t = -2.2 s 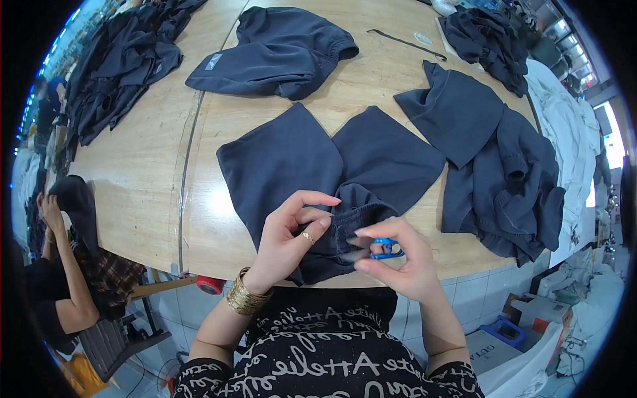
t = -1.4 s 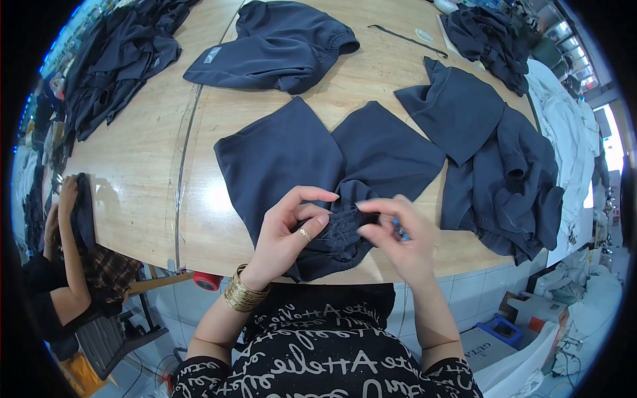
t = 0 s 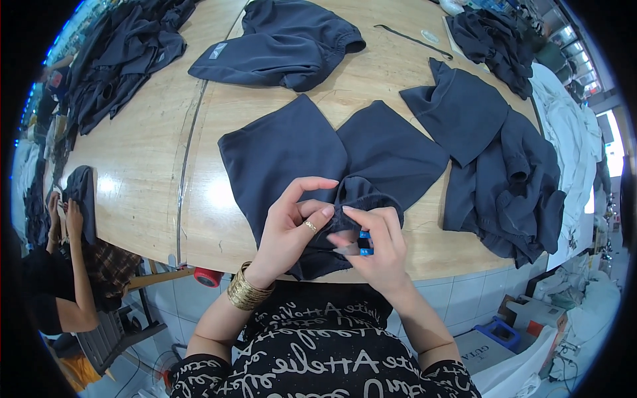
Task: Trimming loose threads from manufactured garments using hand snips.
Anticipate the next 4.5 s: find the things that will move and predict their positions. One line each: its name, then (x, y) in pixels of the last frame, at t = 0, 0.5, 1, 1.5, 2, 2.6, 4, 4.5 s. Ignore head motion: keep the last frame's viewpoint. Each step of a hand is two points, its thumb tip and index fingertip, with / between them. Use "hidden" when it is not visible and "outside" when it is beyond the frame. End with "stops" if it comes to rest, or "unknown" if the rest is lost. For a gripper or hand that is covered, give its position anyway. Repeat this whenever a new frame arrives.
blue-handled thread snips: (360, 244) (378, 306) (380, 255) (373, 238) (392, 234) (424, 220) (336, 200) (397, 213)
navy shorts with elastic waistband: (327, 184) (327, 184) (326, 184) (327, 184) (327, 183) (328, 184) (348, 171) (335, 182)
left hand: (330, 215)/(333, 184) (328, 214)/(329, 180) (334, 223)/(335, 188) (339, 227)/(341, 194) (338, 227)/(341, 197) (339, 225)/(343, 197) (328, 207)/(331, 197) (343, 204)/(343, 203)
right hand: (349, 231)/(350, 207) (356, 316)/(350, 308) (352, 265)/(364, 261) (353, 240)/(366, 232) (362, 237)/(376, 238) (393, 216)/(396, 216) (335, 207)/(348, 192) (384, 226)/(396, 195)

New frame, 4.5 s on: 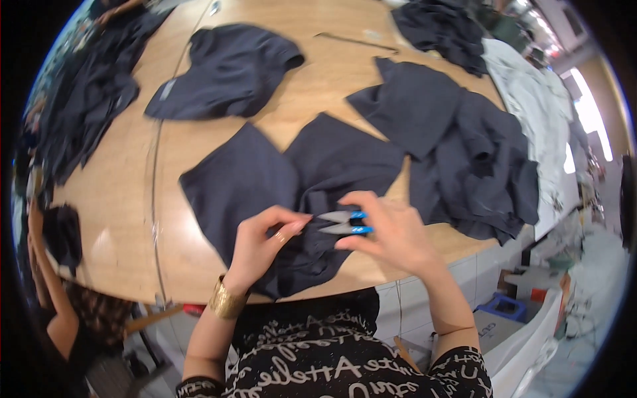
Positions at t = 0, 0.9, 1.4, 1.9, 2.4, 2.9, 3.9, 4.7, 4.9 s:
blue-handled thread snips: (351, 223) (339, 225) (367, 209) (357, 225) (357, 226) (352, 241) (347, 246) (360, 229) (352, 236)
left hand: (300, 224)/(300, 222) (306, 222)/(308, 224) (243, 222)/(237, 217) (321, 250)/(309, 230) (314, 247)/(306, 240) (316, 252)/(309, 247) (314, 256)/(309, 251) (199, 300)/(204, 307) (273, 239)/(272, 219)
right hand: (341, 239)/(348, 206) (333, 236)/(346, 220) (352, 228)/(365, 208) (331, 235)/(335, 227) (327, 232)/(336, 226) (343, 250)/(356, 235) (339, 252)/(352, 239) (346, 237)/(359, 222) (328, 236)/(336, 220)

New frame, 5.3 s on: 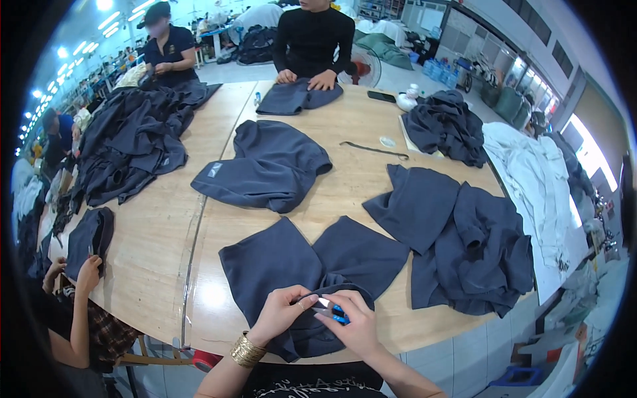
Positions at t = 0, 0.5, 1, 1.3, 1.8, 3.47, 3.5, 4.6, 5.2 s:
blue-handled thread snips: (334, 311) (327, 305) (342, 319) (363, 309) (352, 313) (347, 321) (345, 322) (357, 313) (364, 308)
right hand: (324, 314)/(328, 297) (325, 302)/(325, 294) (337, 313)/(334, 306) (338, 313)/(341, 304) (333, 318)/(336, 315) (333, 322)/(339, 318) (331, 325)/(337, 321) (340, 320)/(344, 315) (338, 303)/(343, 300)

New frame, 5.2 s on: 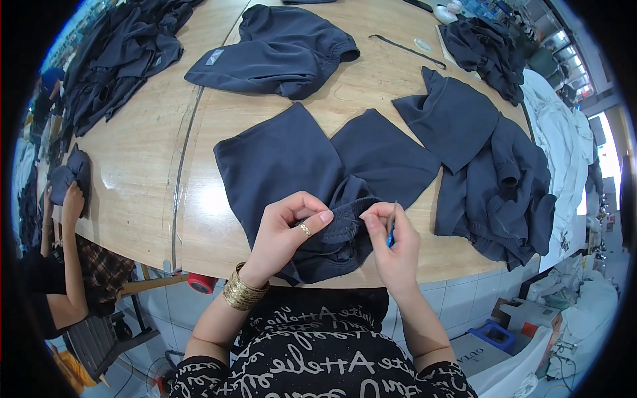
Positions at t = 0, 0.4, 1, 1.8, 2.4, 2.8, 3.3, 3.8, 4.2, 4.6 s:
blue-handled thread snips: (391, 230) (381, 229) (381, 232) (371, 225) (366, 216) (379, 189) (374, 216) stops
left hand: (328, 216)/(327, 216) (329, 218)/(328, 219) (330, 218)/(328, 203) (335, 222)/(337, 210) (344, 227)/(346, 207) (340, 208)/(337, 206) (339, 204)/(340, 209) (340, 206)/(339, 209) (343, 203)/(342, 207) (319, 206)/(319, 212)
right hand: (360, 218)/(366, 215) (351, 227)/(364, 220) (349, 226)/(358, 208) (353, 227)/(360, 214) (360, 220)/(361, 204) (361, 210)/(379, 186) (362, 222)/(382, 216) (358, 222)/(380, 217) (356, 221)/(377, 215) (364, 223)/(384, 213)

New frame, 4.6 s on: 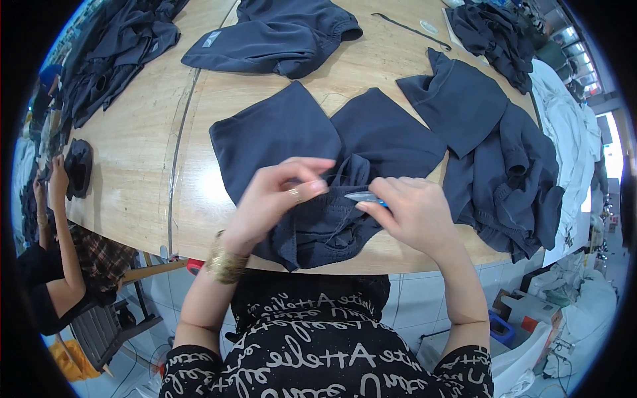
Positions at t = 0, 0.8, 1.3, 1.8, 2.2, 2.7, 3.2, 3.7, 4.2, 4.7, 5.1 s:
blue-handled thread snips: (374, 199) (368, 231) (389, 203) (377, 206) (376, 206) (386, 204) (401, 213) (405, 225) (388, 212) (376, 213) (374, 212)
left hand: (317, 188)/(317, 194) (339, 191)/(342, 190) (330, 190)/(336, 181) (331, 193)/(335, 181) (331, 193)/(335, 180) (328, 194)/(332, 182) (335, 198)/(344, 186) (348, 215)/(345, 199) (345, 196)/(339, 202) (346, 193)/(338, 204) (346, 194)/(338, 207)
right hand: (365, 206)/(386, 196) (353, 220)/(350, 207) (370, 208)/(388, 186) (364, 213)/(382, 202) (359, 219)/(376, 202) (368, 217)/(386, 200) (373, 211)/(376, 201) (386, 216)/(388, 201) (372, 223)/(387, 203) (366, 220)/(380, 208) (363, 219)/(377, 208)

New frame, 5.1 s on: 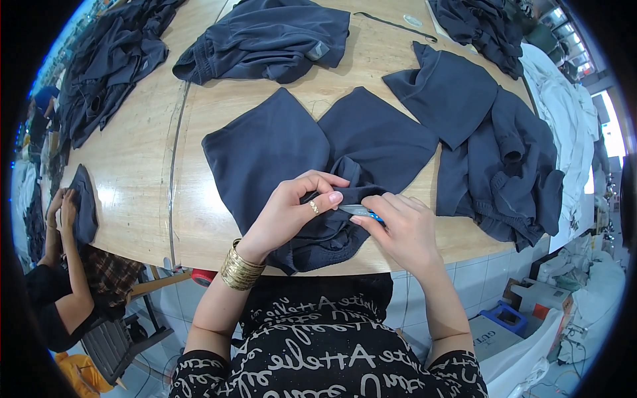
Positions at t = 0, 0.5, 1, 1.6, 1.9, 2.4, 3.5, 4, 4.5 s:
blue-handled thread snips: (366, 212) (386, 208) (377, 213) (367, 218) (368, 219) (363, 219) (364, 229) stops
left hand: (337, 195)/(330, 209) (285, 244)/(275, 234) (327, 217)/(323, 206) (328, 223)/(325, 217) (327, 223)/(324, 217) (330, 226)/(324, 220) (321, 242)/(317, 234) unknown
right hand: (356, 219)/(370, 208) (373, 215)/(385, 202) (365, 219)/(379, 210) (358, 225)/(371, 216) (361, 226)/(375, 216) (354, 225)/(368, 217) (356, 235)/(371, 221) stops

